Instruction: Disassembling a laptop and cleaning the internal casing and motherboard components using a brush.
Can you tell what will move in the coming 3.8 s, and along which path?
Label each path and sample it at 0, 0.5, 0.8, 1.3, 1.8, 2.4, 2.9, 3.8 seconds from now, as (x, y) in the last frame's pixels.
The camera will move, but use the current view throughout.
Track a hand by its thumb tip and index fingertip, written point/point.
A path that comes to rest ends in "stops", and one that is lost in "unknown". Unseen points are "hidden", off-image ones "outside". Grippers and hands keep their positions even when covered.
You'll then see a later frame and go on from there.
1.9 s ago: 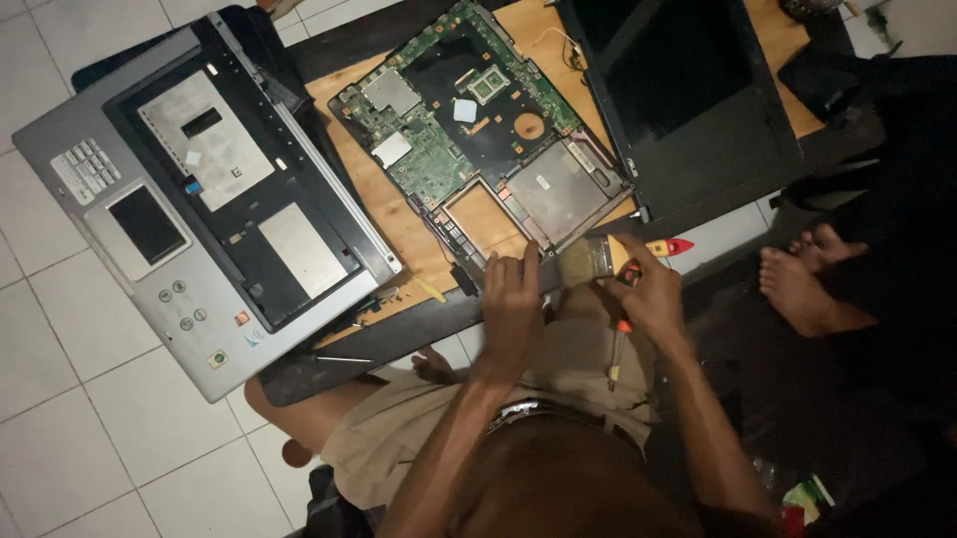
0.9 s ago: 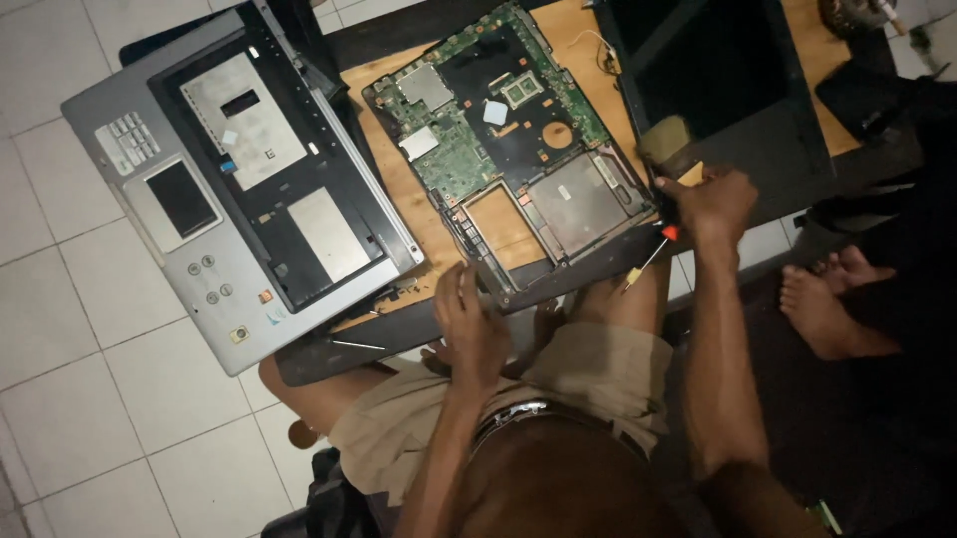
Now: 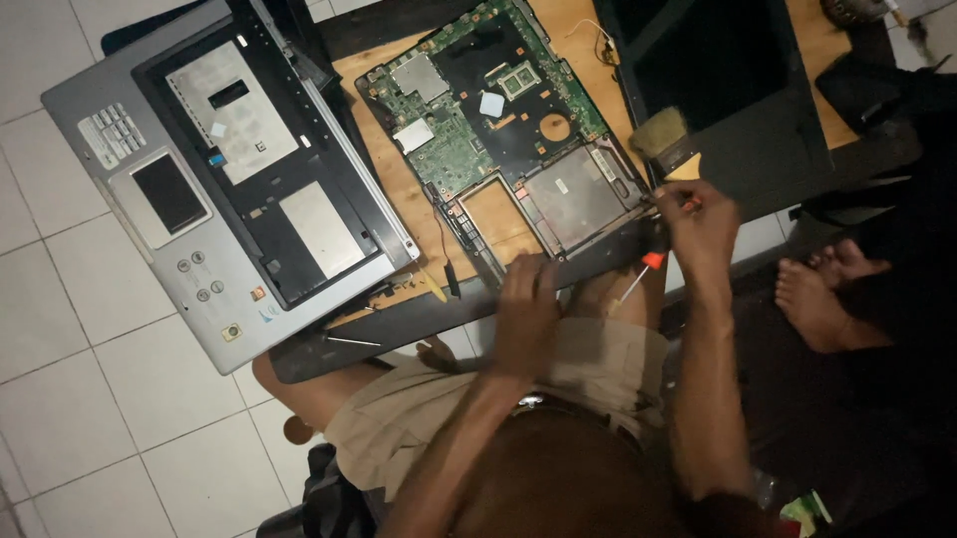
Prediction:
red and black screwdriver: (653, 260) (639, 229) (674, 150) (662, 117) (671, 146) (671, 164) (608, 166) (604, 227)
laptop base with green motherboard: (504, 140) (504, 140) (504, 140) (501, 147) (501, 150) (515, 173) (527, 205) (524, 199)
black plastic insulating sheet: (498, 94) (498, 94) (498, 94) (501, 101) (498, 102) (515, 131) (530, 157) (531, 153)
left hand: (549, 290)/(551, 263) (552, 301)/(543, 270) (566, 255)/(549, 216) (583, 229)/(557, 174) (561, 227)/(557, 178) (546, 258)/(571, 216) (557, 286)/(578, 243) (535, 246)/(506, 208)
right hand: (656, 196)/(663, 191) (654, 182)/(677, 167) (706, 132)/(741, 123) (677, 100)/(705, 93) (704, 119)/(730, 115) (715, 136)/(737, 131) (635, 148)/(666, 128) (626, 183)/(638, 171)

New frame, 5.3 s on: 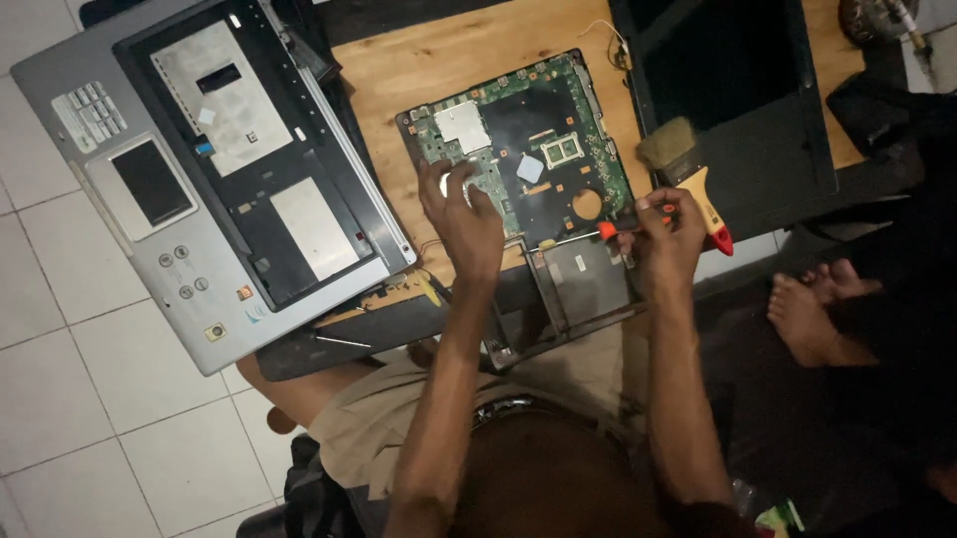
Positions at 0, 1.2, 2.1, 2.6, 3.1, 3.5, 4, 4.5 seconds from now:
red and black screwdriver: (607, 230) (606, 310) (598, 305) (592, 301) stops
left hand: (474, 190)/(469, 168) (549, 309)/(549, 275) (549, 308)/(545, 268) (548, 310)/(544, 269) (511, 276)/(506, 243) (509, 291)/(497, 253) (513, 294)/(508, 256) (528, 308)/(526, 255)
right hand: (641, 200)/(647, 198) (596, 254)/(575, 234) (595, 253)/(578, 233) stops

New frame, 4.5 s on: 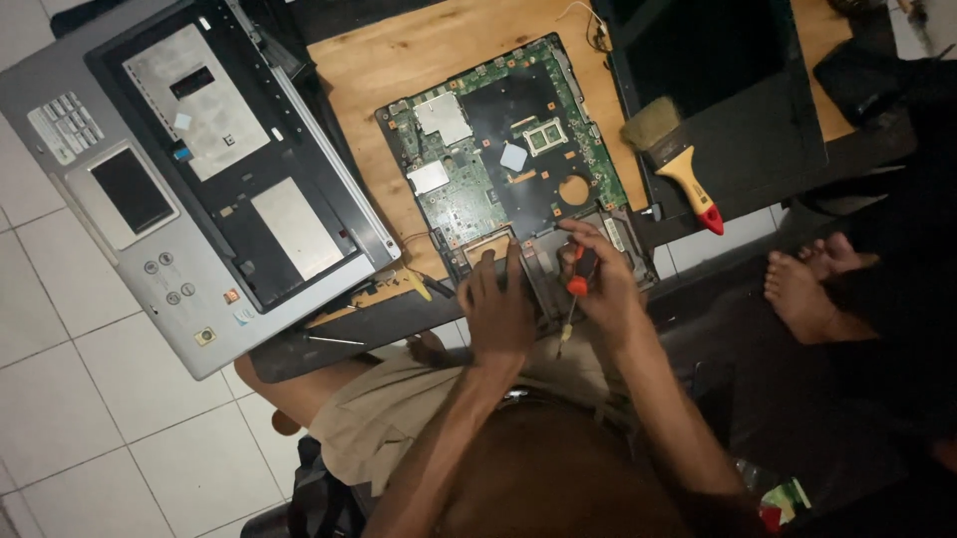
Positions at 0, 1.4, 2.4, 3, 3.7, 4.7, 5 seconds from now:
red and black screwdriver: (577, 287) (577, 292) (621, 388) (607, 389) (777, 409) (876, 272) (856, 267)
laptop base with green motherboard: (516, 191) (516, 191) (516, 191) (519, 199) (656, 195) (699, 203) (675, 207)
black plastic insulating sheet: (523, 145) (523, 145) (523, 145) (529, 150) (622, 145) (628, 211) (613, 215)
left hand: (519, 299)/(513, 245) (522, 301)/(533, 252) (516, 132)/(506, 99) (464, 84)/(470, 75) (551, 59)/(522, 91) (519, 257)/(528, 258) (507, 261)/(530, 257)
right hand: (577, 235)/(563, 221) (573, 248)/(563, 228) (569, 335)/(567, 326) (562, 330)/(557, 319) (736, 329)/(737, 321) (886, 167)/(908, 157) (863, 166)/(864, 158)

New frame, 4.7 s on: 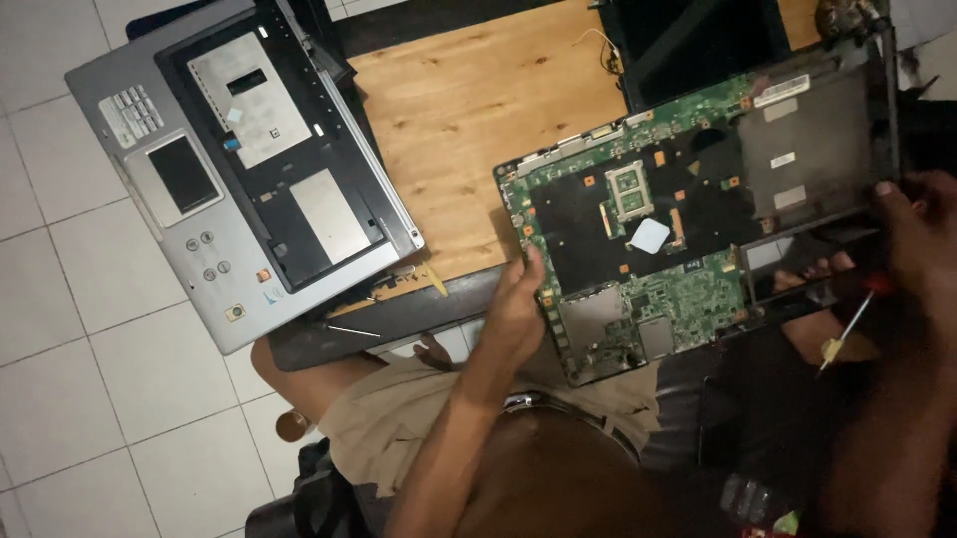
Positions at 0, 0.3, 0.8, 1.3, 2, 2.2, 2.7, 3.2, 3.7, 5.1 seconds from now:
red and black screwdriver: (876, 284) (855, 275) (811, 251) (715, 385) (643, 352) (643, 344) (667, 345) (669, 363) (656, 317) (657, 264)
laptop base with green motherboard: (703, 209) (681, 211) (637, 189) (617, 176) (608, 164) (603, 162) (605, 170) (607, 168) (552, 164) (507, 157)
black plastic insulating sheet: (636, 214) (622, 215) (580, 188) (559, 178) (555, 182) (549, 182) (554, 187) (549, 186) (514, 199) (490, 194)
thin wire with small black module: hidden hidden hidden hidden (659, 292) (666, 286) (669, 283) (673, 268) hidden (650, 179)
left hand: (533, 248)/(540, 257) (521, 254)/(541, 256) (487, 230)/(498, 235) (482, 271)/(486, 235) (496, 260)/(511, 261) (498, 257)/(505, 277) (512, 276)/(517, 266) (526, 275)/(526, 261) (534, 278)/(526, 261) (524, 277)/(513, 268)
right hand: (881, 183)/(901, 175) (858, 180)/(859, 173) (830, 161)/(827, 134) (670, 318)/(661, 295) (632, 299)/(653, 272) (642, 293)/(665, 278) (684, 281)/(681, 291) (632, 283)/(645, 315) (630, 240)/(638, 270) (648, 190)/(650, 197)

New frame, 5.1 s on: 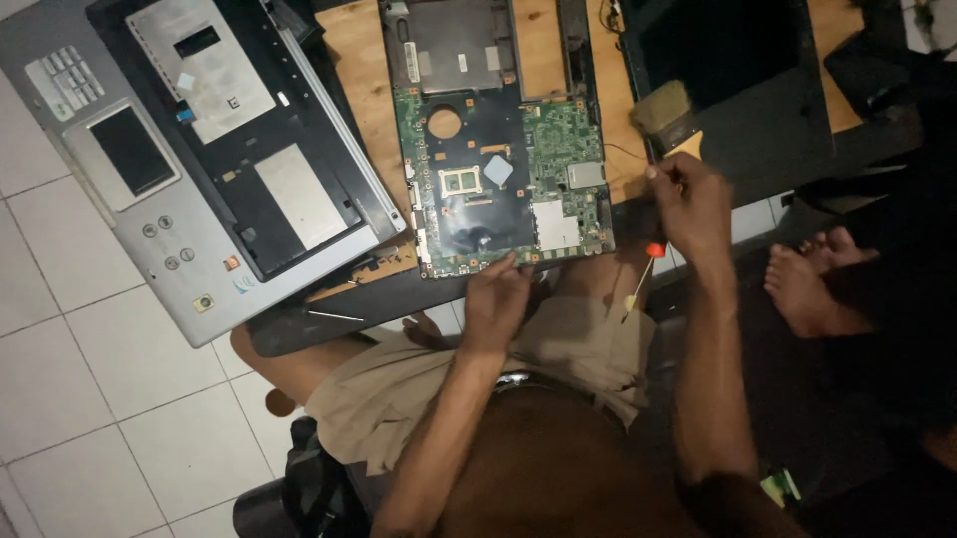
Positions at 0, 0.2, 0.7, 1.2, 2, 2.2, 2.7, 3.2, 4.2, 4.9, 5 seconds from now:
red and black screwdriver: (655, 250) (651, 236) (634, 228) (636, 223) (647, 256) (638, 257) (616, 261) (604, 274) (588, 271) (576, 244) (580, 243)
thin wire with small black module: (650, 158) (649, 155) (636, 150) (655, 146) (649, 181) stops
left hand: (514, 263)/(503, 254) (517, 263)/(509, 254) (514, 252)/(515, 253) (522, 243)/(545, 265) (545, 279)/(557, 263) (560, 292)/(575, 297) (558, 288)/(566, 293) (548, 303)/(551, 289) (531, 315)/(527, 288) (475, 288)/(449, 252) (481, 290)/(450, 252)
right hand: (648, 171)/(650, 178) (643, 160)/(641, 161) (631, 156)/(621, 146) (641, 150)/(648, 118) (690, 184)/(682, 181) (680, 185)/(673, 180) (635, 239)/(637, 213) (631, 256)/(646, 233) (617, 247)/(638, 226) (610, 224)/(632, 212) (610, 225)/(635, 214)

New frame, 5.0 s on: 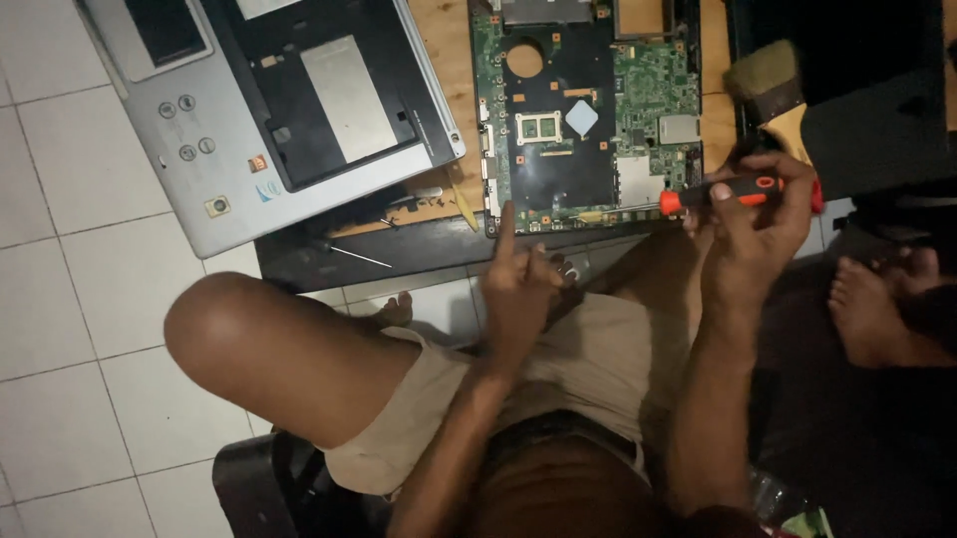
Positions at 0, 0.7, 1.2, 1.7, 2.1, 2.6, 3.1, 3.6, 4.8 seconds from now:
red and black screwdriver: (670, 202) (598, 269) (582, 264) (591, 245) (602, 239) (591, 243) (591, 256) stops
left hand: (538, 247)/(504, 203) (527, 242)/(513, 208) (525, 234)/(523, 201) (503, 236)/(512, 215) (505, 240)/(513, 217) (566, 293)/(567, 294) (536, 359)/(532, 344) (580, 331)/(567, 323) (537, 352)/(537, 347)
right hand: (714, 180)/(747, 170) (567, 216)/(571, 201) (543, 219)/(545, 192) (572, 175)/(582, 164) (591, 161)/(596, 161) (576, 168)/(583, 172) (566, 184)/(576, 178) (559, 196)/(572, 187) (550, 206)/(564, 190)

